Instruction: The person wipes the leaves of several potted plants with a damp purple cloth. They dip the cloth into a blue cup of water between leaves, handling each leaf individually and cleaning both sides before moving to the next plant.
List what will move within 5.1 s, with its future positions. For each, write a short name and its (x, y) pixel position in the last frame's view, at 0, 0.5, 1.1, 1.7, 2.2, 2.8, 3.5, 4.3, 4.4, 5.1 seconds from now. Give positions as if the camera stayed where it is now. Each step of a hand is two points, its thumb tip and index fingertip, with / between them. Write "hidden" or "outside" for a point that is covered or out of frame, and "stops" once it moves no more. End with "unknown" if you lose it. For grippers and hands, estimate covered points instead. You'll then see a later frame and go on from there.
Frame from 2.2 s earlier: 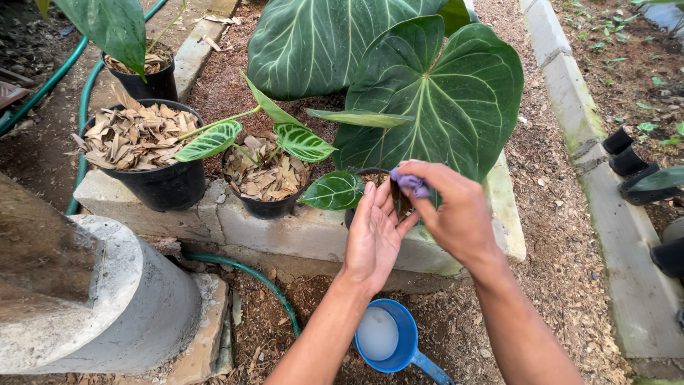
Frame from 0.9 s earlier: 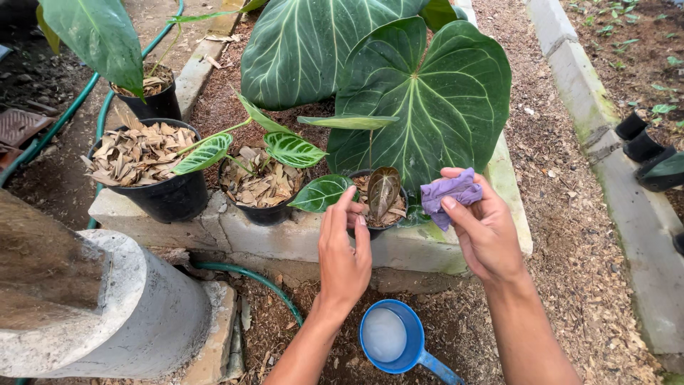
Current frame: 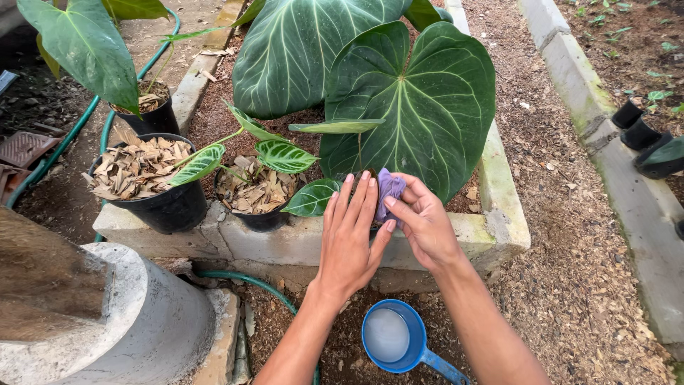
purple cloth: (389, 194) (387, 230) (408, 286) (417, 327) (431, 355) (433, 362) stops
left hand: (390, 224)/(371, 179) (393, 230)/(371, 180) (386, 281)/(389, 275) (406, 321)/(406, 314) (414, 344)/(416, 339) (392, 314)/(396, 316) (373, 296)/(378, 292) (358, 297)/(363, 293) (358, 296)/(364, 293) (365, 299)/(371, 296)
right hand: (390, 199)/(387, 177) (393, 234)/(387, 212) (416, 287)/(411, 278) (411, 332)/(405, 317) (429, 354)/(424, 347) (425, 356)/(429, 341) (412, 207)/(402, 204) (398, 198)/(393, 207) (394, 199)/(389, 206) (422, 224)/(417, 229)

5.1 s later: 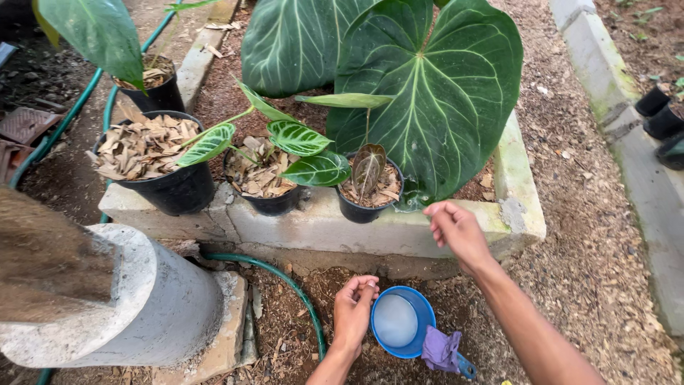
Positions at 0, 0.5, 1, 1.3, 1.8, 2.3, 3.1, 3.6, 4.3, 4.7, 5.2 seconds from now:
purple cloth: (440, 350) (440, 351) (507, 330) (581, 333) (681, 300) (671, 364) outside outside outside outside hidden
blue plastic cup with handle: (403, 322) (405, 319) (472, 288) (531, 282) (641, 246) (640, 317) outside outside outside stops
left hand: (372, 285)/(378, 281) (376, 316)/(377, 300) (441, 276)/(444, 267) (477, 277)/(480, 267) (500, 295)/(503, 293) (580, 339)/(574, 334) outside outside outside outside outside
right hand: (433, 211)/(428, 216) (431, 348)/(428, 342) (491, 322)/(486, 328) (557, 321)/(543, 325) (657, 287)/(632, 292) (638, 348)/(621, 356) outside outside outside outside outside

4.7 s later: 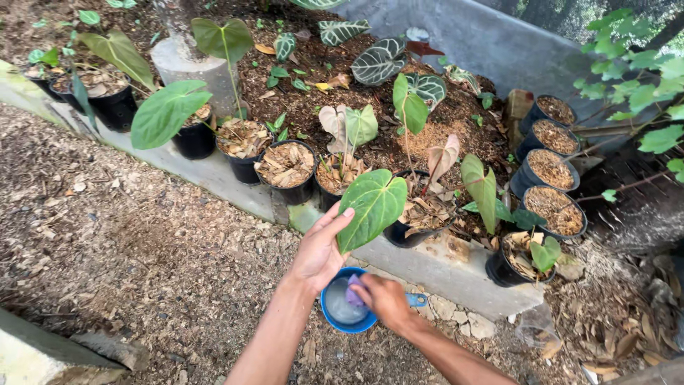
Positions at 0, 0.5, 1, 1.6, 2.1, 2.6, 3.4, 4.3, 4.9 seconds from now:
purple cloth: (356, 291) hidden hidden hidden (401, 259) (397, 186) (361, 219) (412, 253) (406, 255)
left hand: (348, 213)/(360, 196) (353, 218)/(364, 205) (346, 218)/(358, 203) (349, 220)/(357, 203) (357, 226)/(364, 202) (345, 221)/(355, 198) (341, 210)/(357, 197) stops
right hand: (355, 291)/(362, 290) (344, 320)/(339, 312) (322, 316)/(324, 304) (344, 306)/(338, 285) (397, 256)/(389, 247) (397, 197)/(394, 174) (381, 234)/(360, 219) (411, 251)/(411, 241) (334, 299)/(339, 290)

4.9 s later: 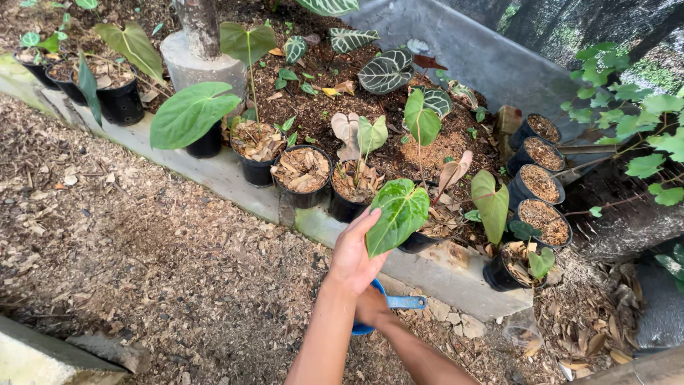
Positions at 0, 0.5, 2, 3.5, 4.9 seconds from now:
purple cloth: (438, 257) (430, 259) (388, 208) (396, 198) (434, 228)
left hand: (374, 212)/(386, 201) (381, 221)/(391, 195) (353, 208)/(392, 199) (373, 208)/(389, 191) (375, 208)/(394, 197)
right hand: (346, 300)/(350, 291) (437, 256)/(428, 247) (403, 229)/(387, 212) (413, 211)/(398, 199) (435, 235)/(424, 221)

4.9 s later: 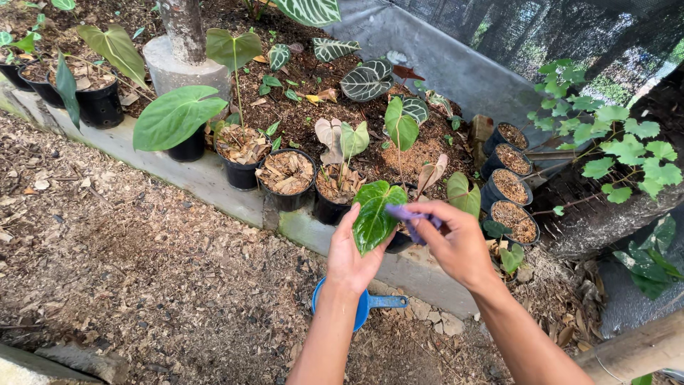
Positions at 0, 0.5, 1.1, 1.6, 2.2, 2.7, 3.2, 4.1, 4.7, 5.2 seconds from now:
purple cloth: (410, 219) (376, 221) (424, 207) (398, 206) (408, 194) (392, 204) (393, 192) (396, 175) (393, 177) (406, 189)
left hand: (355, 204)/(373, 194) (344, 211)/(372, 202) (347, 227)/(369, 201) (360, 210)/(388, 200) (361, 208)/(376, 196) (368, 205)/(377, 198) (372, 210)/(382, 201) (363, 209)/(367, 200) (362, 215)/(363, 197) (352, 213)/(358, 199)
right hand: (411, 226)/(401, 213) (385, 242)/(374, 226) (425, 208)/(423, 192) (411, 222)/(406, 203) (420, 206)/(414, 189) (404, 221)/(392, 202) (407, 208)/(399, 190) (410, 191)/(399, 172) (404, 183)/(394, 170) (417, 191)/(409, 176)

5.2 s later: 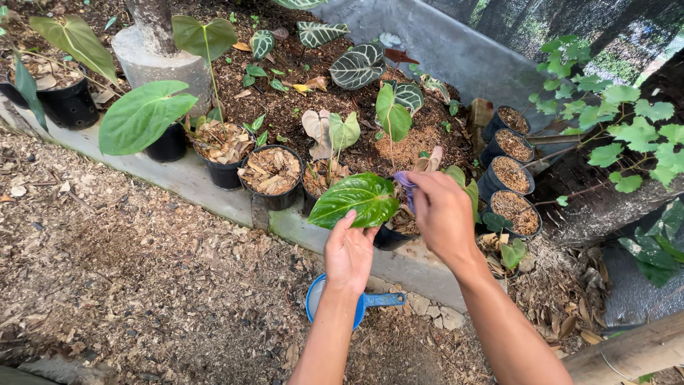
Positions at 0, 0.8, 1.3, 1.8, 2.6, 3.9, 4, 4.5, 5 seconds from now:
purple cloth: (406, 187) (434, 223) (419, 219) (388, 213) (367, 204) (373, 216) (374, 216) (380, 211) (366, 204)
left hand: (351, 213)/(357, 198) (322, 236)/(329, 202) (358, 239)/(386, 205) (366, 215)/(367, 182) (351, 197)/(359, 176) (362, 196)/(367, 175) (360, 195)/(368, 176) (374, 208)/(373, 173) (357, 198)/(366, 173)
right hand: (417, 189)/(409, 174) (437, 222)/(435, 208) (423, 217)/(424, 203) (389, 210)/(390, 198) (370, 209)/(371, 192) (372, 209)/(372, 193) (373, 209)/(372, 194) (374, 210)/(376, 190) (368, 215)/(372, 197)

